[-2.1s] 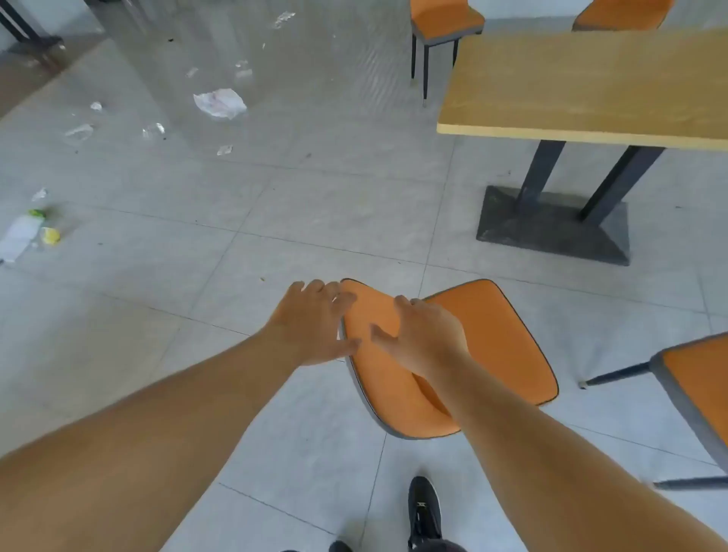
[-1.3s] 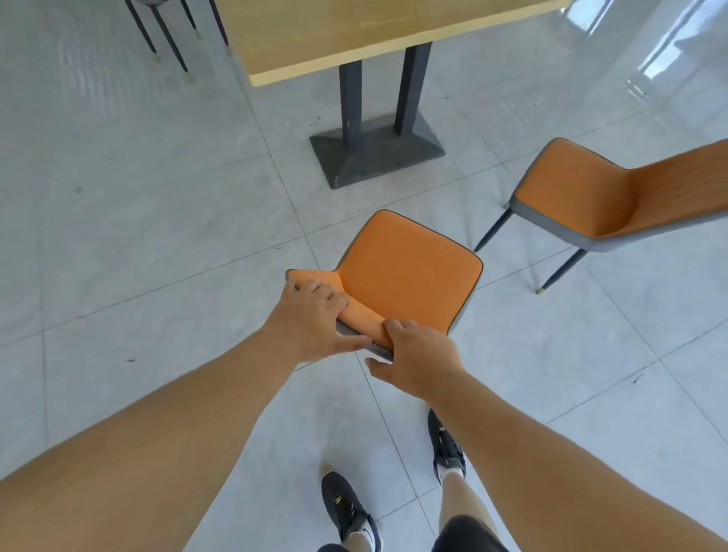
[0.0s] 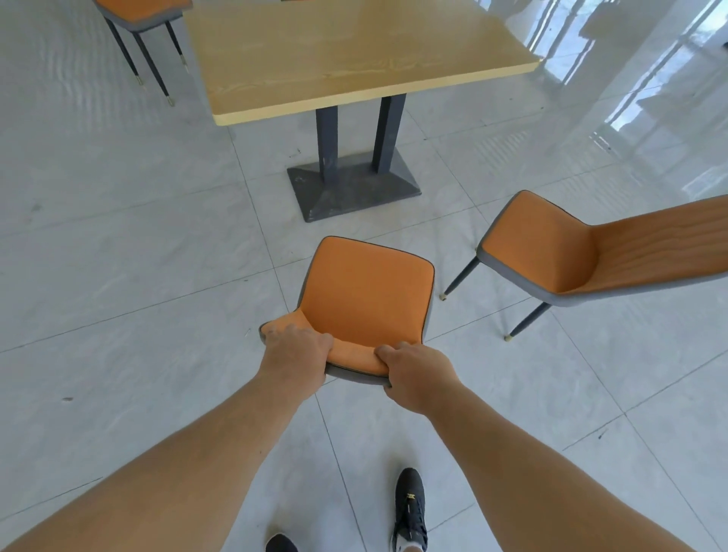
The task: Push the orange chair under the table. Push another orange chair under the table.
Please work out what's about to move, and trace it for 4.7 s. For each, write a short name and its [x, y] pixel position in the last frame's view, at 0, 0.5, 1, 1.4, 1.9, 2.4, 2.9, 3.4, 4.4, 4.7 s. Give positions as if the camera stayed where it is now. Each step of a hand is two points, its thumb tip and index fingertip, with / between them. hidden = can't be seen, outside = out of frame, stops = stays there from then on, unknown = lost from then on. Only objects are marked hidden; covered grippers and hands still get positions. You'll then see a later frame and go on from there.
orange chair with grey back: [358, 307] [358, 263] [342, 216] [337, 192] stops
orange chair with grey back: [574, 250] [574, 250] [574, 250] [574, 250] [574, 250] [574, 250] [574, 250] [574, 250] [574, 250] [623, 229]
left hand: [320, 358]/[324, 344] [362, 291]/[360, 279] [357, 210]/[352, 200] [360, 169]/[353, 160] [351, 163]/[346, 157] [391, 158]/[373, 137] [535, 159]/[518, 128] outside outside/[724, 184] outside/[715, 201]
right hand: [383, 373]/[381, 356] [413, 289]/[412, 278] [401, 203]/[399, 198] [397, 161]/[396, 157] [391, 158]/[388, 154] [409, 144]/[407, 117] [567, 150]/[576, 118] outside outside outside

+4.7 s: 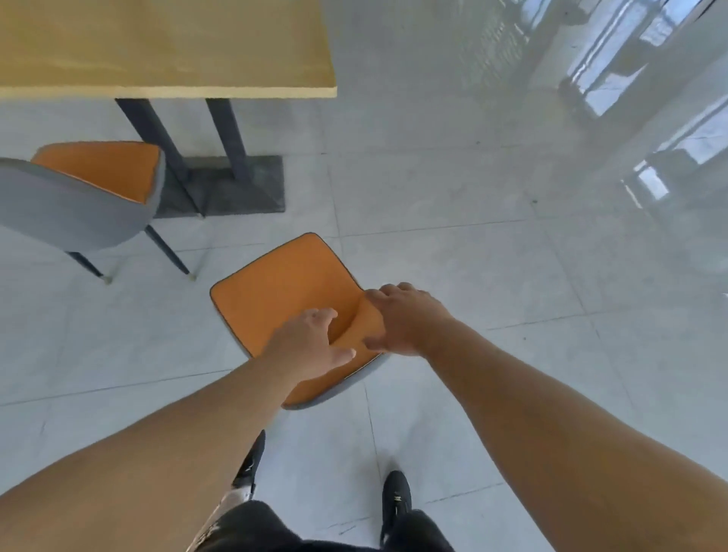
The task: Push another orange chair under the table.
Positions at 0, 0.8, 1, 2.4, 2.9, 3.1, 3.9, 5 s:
orange chair with grey back: [301, 313] [309, 317] [296, 313] [215, 209] [176, 163] [172, 148] [140, 112] outside
left hand: [352, 350]/[330, 311] [337, 378]/[335, 354] [315, 371]/[314, 346] [197, 250]/[205, 232] [166, 202]/[177, 196] [162, 192]/[173, 184] [155, 188]/[159, 178] outside
right hand: [360, 344]/[365, 296] [390, 344]/[376, 334] [371, 341]/[357, 331] [256, 241]/[249, 238] [220, 196]/[217, 195] [215, 186]/[211, 184] [209, 184]/[203, 179] outside

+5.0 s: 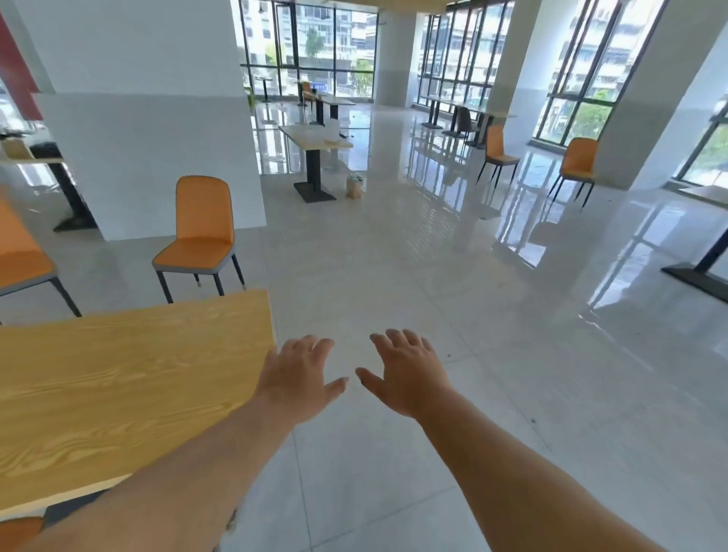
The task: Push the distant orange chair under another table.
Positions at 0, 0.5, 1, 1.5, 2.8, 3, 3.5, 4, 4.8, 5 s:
left hand: [349, 373]/[330, 336] [387, 236]/[372, 221] [395, 172]/[380, 160] [344, 147]/[327, 143] [244, 118]/[228, 115] [229, 121]/[213, 121] [200, 128]/[184, 127] [189, 142]/[179, 150] [205, 176]/[207, 185] [208, 181]/[208, 186]
right hand: [358, 369]/[375, 332] [389, 232]/[399, 211] [397, 169]/[402, 155] [345, 142]/[342, 133] [244, 115]/[236, 107] [230, 118]/[222, 111] [202, 122]/[194, 120] [186, 138]/[175, 141] [204, 177]/[196, 182] [197, 181]/[196, 185]

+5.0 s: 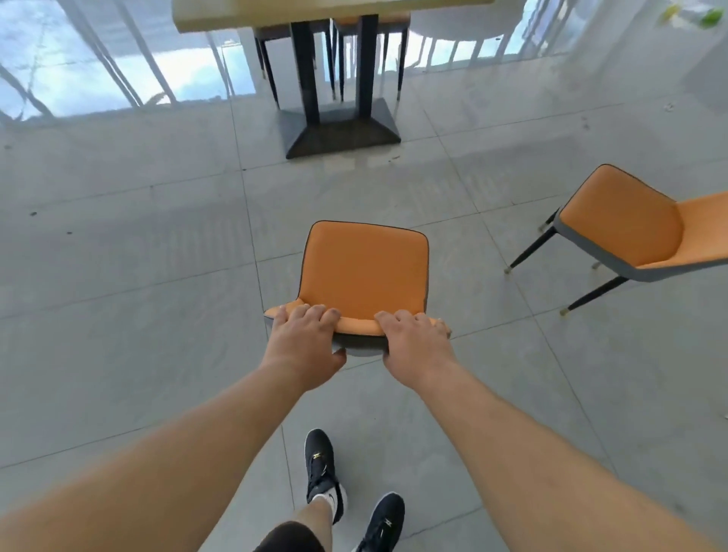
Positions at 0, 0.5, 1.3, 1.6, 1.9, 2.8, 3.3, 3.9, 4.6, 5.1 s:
orange chair with grey back: [362, 282] [359, 270] [359, 204] [354, 179] [344, 158] [317, 111] [317, 109] [315, 101] [318, 106] [318, 106]
left hand: [348, 348]/[338, 313] [341, 314]/[337, 303] [365, 196]/[357, 189] [354, 158]/[351, 152] [343, 124]/[341, 120] [313, 60]/[310, 55] [309, 59]/[305, 50] [330, 51]/[322, 48] [486, 30]/[493, 9] [701, 113]/[718, 88]
right hand: [389, 346]/[380, 318] [388, 308]/[383, 302] [399, 188]/[392, 185] [392, 150]/[387, 149] [381, 116]/[375, 116] [342, 53]/[338, 52] [335, 53]/[330, 50] [340, 36]/[344, 32] [504, 17]/[520, 11] outside

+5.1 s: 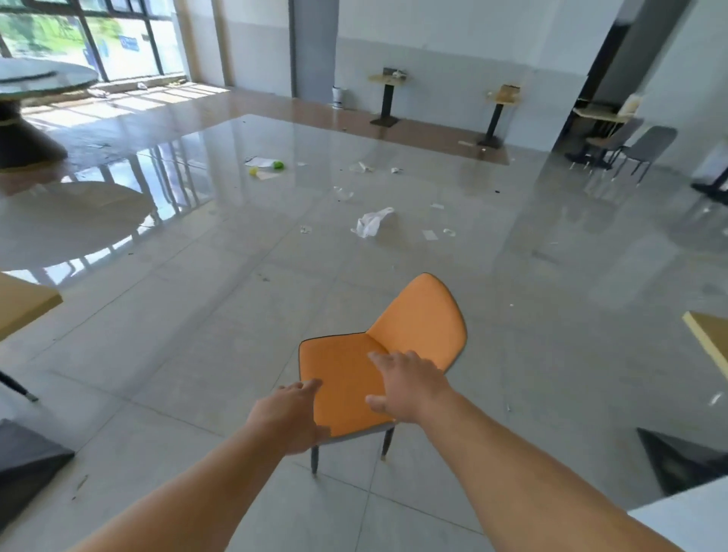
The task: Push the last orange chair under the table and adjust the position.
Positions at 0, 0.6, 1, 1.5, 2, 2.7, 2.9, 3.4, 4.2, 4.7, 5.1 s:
orange chair with grey back: [384, 353] [384, 353] [384, 353] [384, 353] [383, 354] [380, 355] [375, 357] [338, 369] [263, 389] [203, 406] [143, 414]
left hand: [331, 426]/[322, 375] [457, 339]/[444, 312] [475, 296]/[457, 278] [458, 286]/[432, 278] [457, 300]/[427, 305] [456, 314]/[440, 315] [449, 317]/[436, 317] [409, 332]/[400, 332] [329, 355]/[316, 354] [258, 380]/[245, 380] [176, 403]/[168, 400]
right hand: [366, 393]/[373, 348] [473, 320]/[476, 297] [479, 272]/[477, 257] [457, 268]/[441, 257] [454, 289]/[428, 283] [447, 289]/[439, 297] [435, 291]/[430, 295] [399, 304]/[395, 308] [326, 322]/[319, 327] [266, 340]/[260, 346] [200, 357]/[194, 362]

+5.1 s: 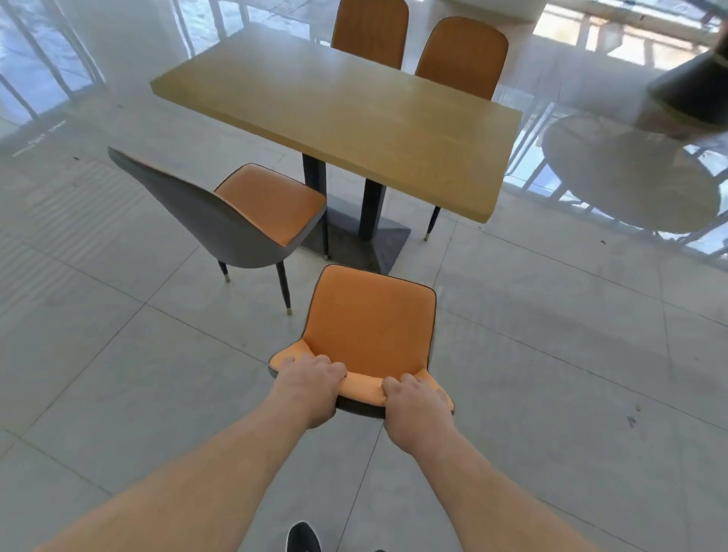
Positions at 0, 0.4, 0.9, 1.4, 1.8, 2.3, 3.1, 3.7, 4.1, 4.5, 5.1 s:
orange chair with grey back: [369, 336] [381, 267] [384, 222] [355, 206] [336, 203] [330, 205] [299, 200] [303, 201] [305, 205] [306, 210] [313, 201]
left hand: [329, 391]/[338, 377] [350, 311]/[356, 302] [351, 255]/[358, 251] [287, 239]/[297, 225] [225, 213]/[231, 203] [214, 194]/[225, 203] [211, 196]/[217, 199] [221, 198]/[221, 204] [222, 201]/[221, 205] [217, 205]/[230, 210] [226, 195]/[229, 203]
right hand: [393, 406]/[386, 397] [402, 321]/[398, 314] [398, 269]/[395, 261] [331, 259]/[347, 248] [297, 238]/[299, 233] [307, 243]/[299, 239] [268, 235]/[259, 232] [267, 228]/[262, 230] [265, 230]/[261, 230] [267, 237]/[261, 233] [274, 223]/[268, 224]

